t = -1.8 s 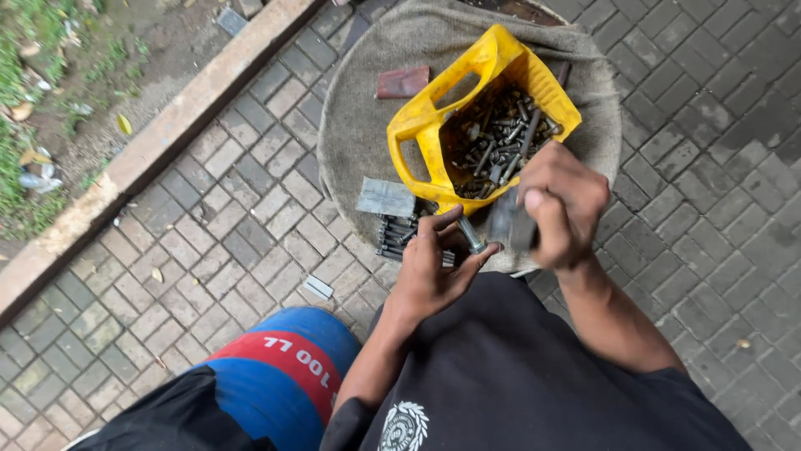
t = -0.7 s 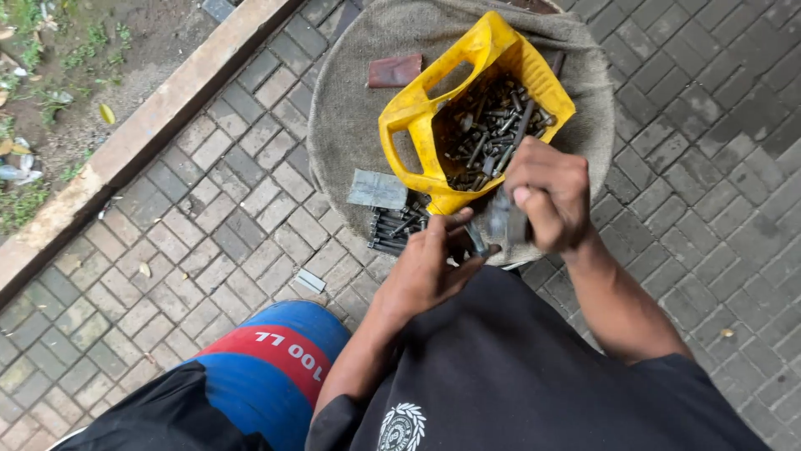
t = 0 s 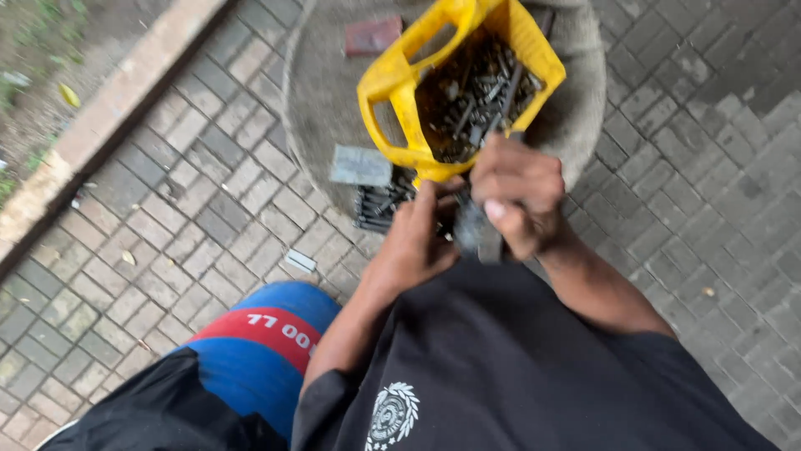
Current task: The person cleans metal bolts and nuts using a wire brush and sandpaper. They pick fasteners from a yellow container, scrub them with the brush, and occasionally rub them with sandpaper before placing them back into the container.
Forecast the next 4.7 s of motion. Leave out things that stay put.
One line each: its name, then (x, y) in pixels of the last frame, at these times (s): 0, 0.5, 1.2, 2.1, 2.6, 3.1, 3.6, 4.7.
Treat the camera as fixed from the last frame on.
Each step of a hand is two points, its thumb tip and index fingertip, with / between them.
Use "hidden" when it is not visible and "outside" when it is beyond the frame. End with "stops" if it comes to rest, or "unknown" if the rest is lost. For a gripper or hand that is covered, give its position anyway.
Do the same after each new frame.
wire brush: (481, 229) (506, 197) (499, 202) stops
shiny silver bolt: (439, 192) (421, 176) (337, 233) (398, 187) (518, 108) (581, 36) outside outside
grey burlap cloth: (344, 88) (344, 88) (344, 88) (344, 88) outside outside outside outside
left hand: (470, 234)/(463, 185) (435, 194)/(416, 152) (328, 246)/(325, 236) (400, 202)/(393, 185) (514, 121)/(513, 102) (578, 48)/(568, 35) outside outside
right hand: (480, 201)/(478, 213) (472, 182)/(483, 198) (367, 184)/(359, 170) (465, 157)/(461, 150) (604, 22)/(600, 8) outside outside outside

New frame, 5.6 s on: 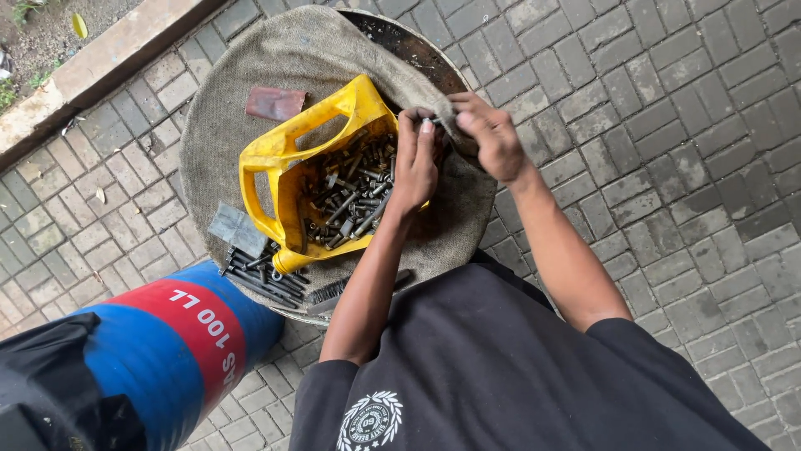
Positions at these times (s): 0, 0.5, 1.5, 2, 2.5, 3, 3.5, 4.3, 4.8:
left hand: (422, 125)/(434, 116) (448, 129)/(444, 119) (447, 131)/(441, 119) (438, 145)/(430, 119) (439, 141)/(427, 110) (440, 138)/(425, 128) (436, 143)/(429, 134) (440, 150)/(433, 153) (440, 130)/(436, 125)
right hand: (453, 115)/(433, 118) (445, 90)/(444, 98) (445, 92)/(444, 87) (443, 125)/(443, 119) (440, 99)/(443, 99) (468, 107)/(467, 104) (435, 105)/(436, 108) (439, 109)/(440, 112) (456, 102)/(459, 101)

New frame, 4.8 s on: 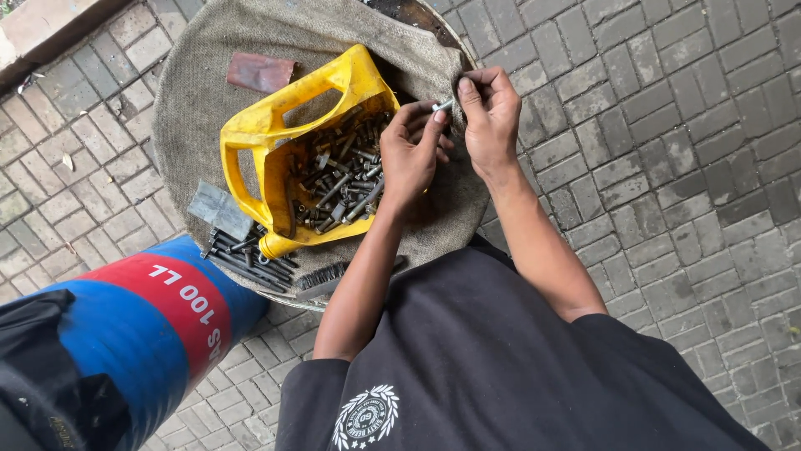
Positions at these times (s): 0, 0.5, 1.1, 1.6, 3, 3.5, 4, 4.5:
shiny silver bolt: (444, 106) (441, 107) (438, 109) (442, 117) (397, 222) (346, 294) (289, 299) hidden
grey burlap cloth: (320, 35) (321, 37) (318, 36) (306, 31) (427, 101) stops
left hand: (444, 114)/(440, 108) (431, 113)/(428, 112) (428, 121)/(424, 115) (448, 126)/(441, 113) (182, 416)/(157, 385) (140, 423)/(131, 395) (46, 425)/(57, 396) (247, 294)/(252, 288)
right hand: (462, 83)/(466, 82) (440, 101)/(445, 101) (474, 86)/(471, 86) (445, 87)/(444, 88) (400, 224)/(390, 216) (347, 295)/(341, 290) (295, 304)/(290, 291) (289, 290)/(285, 283)

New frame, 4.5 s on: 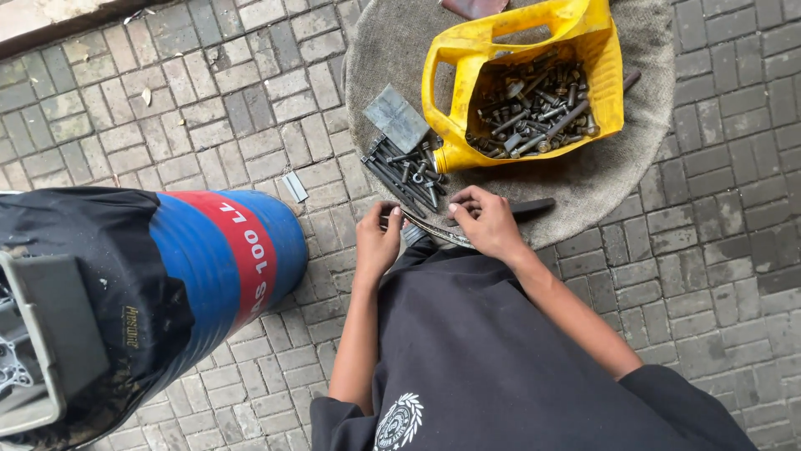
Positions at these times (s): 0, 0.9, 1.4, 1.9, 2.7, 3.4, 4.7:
wire brush: (513, 209) (491, 210) (524, 200) (655, 145) (728, 109) (770, 120) (665, 78)
dark hex-head bolt: hidden hidden (452, 161) (569, 140) (685, 131) (657, 110) (674, 71)
left hand: (396, 209)/(399, 206) (408, 175)/(408, 167) (443, 162)/(453, 153) (576, 153)/(563, 132) (694, 146)/(673, 135) (651, 117)/(642, 111) (663, 81)/(657, 67)
right hand: (454, 207)/(448, 201) (508, 221)/(506, 201) (530, 218)/(529, 197) (677, 155)/(649, 129) (766, 88)/(696, 124) outside/(719, 117) (677, 63)/(647, 91)

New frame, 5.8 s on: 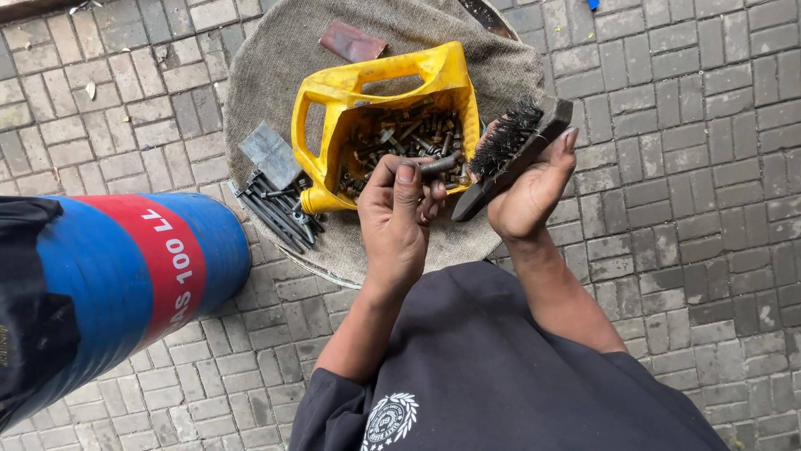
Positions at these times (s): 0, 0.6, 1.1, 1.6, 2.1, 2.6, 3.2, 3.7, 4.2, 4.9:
wire brush: (513, 153) (510, 164) (484, 203) hidden hidden hidden hidden (432, 260) stops
dark hex-head bolt: (434, 167) (446, 190) (430, 202) (435, 204) (440, 213) (426, 219) (402, 248) (367, 268) (387, 277) hidden
left hand: (407, 166)/(429, 163) (418, 183)/(444, 189) (446, 203)/(432, 179) (453, 205)/(440, 183) (438, 226)/(439, 198) (434, 227)/(430, 210) (400, 253)/(395, 237) (301, 241)/(296, 237) (315, 220)/(306, 214) (295, 267)/(294, 262)
right hand: (574, 147)/(553, 114) (564, 154)/(549, 120) (497, 172)/(477, 165) (440, 219)/(442, 223) (441, 233)/(450, 237) (437, 235)/(438, 218) (418, 253)/(406, 249) (356, 271)/(353, 264) (373, 276)/(372, 267) (362, 271)/(360, 260)

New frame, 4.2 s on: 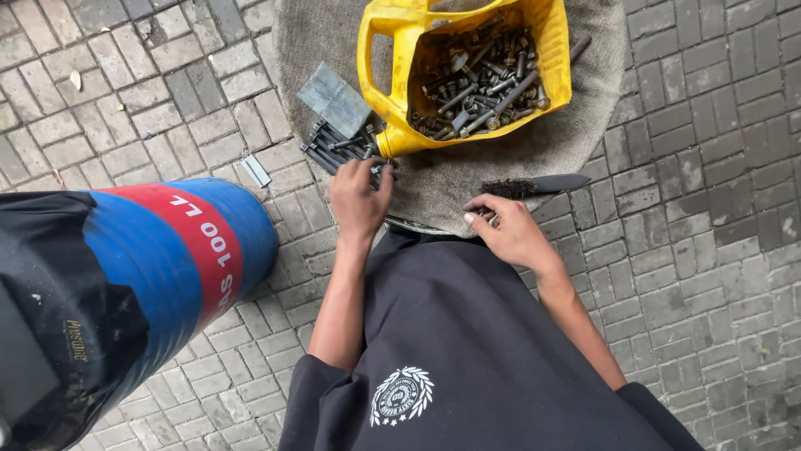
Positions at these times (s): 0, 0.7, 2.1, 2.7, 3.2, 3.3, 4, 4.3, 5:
wire brush: (536, 185) (536, 185) (533, 168) (599, 258) (556, 201) (584, 245) (588, 194) (600, 180) (607, 160)
rusty bolt with washer: hidden (406, 199) (569, 219) (531, 242) (522, 242) (532, 234) (565, 219) (583, 221) (565, 222)
left hand: (389, 169)/(380, 164) (405, 209)/(405, 203) (579, 239)/(557, 227) (547, 254)/(521, 258) (544, 254)/(509, 256) (552, 246)/(519, 248) (594, 238)/(550, 236) (613, 237)/(567, 236) (575, 246)/(547, 229)
right hand: (469, 215)/(464, 207) (467, 207)/(460, 198) (571, 183)/(550, 180) (603, 189)/(574, 231) (591, 163)/(569, 195) (622, 183)/(588, 216) (631, 147)/(582, 174) (645, 132)/(595, 163) (620, 148)/(573, 185)

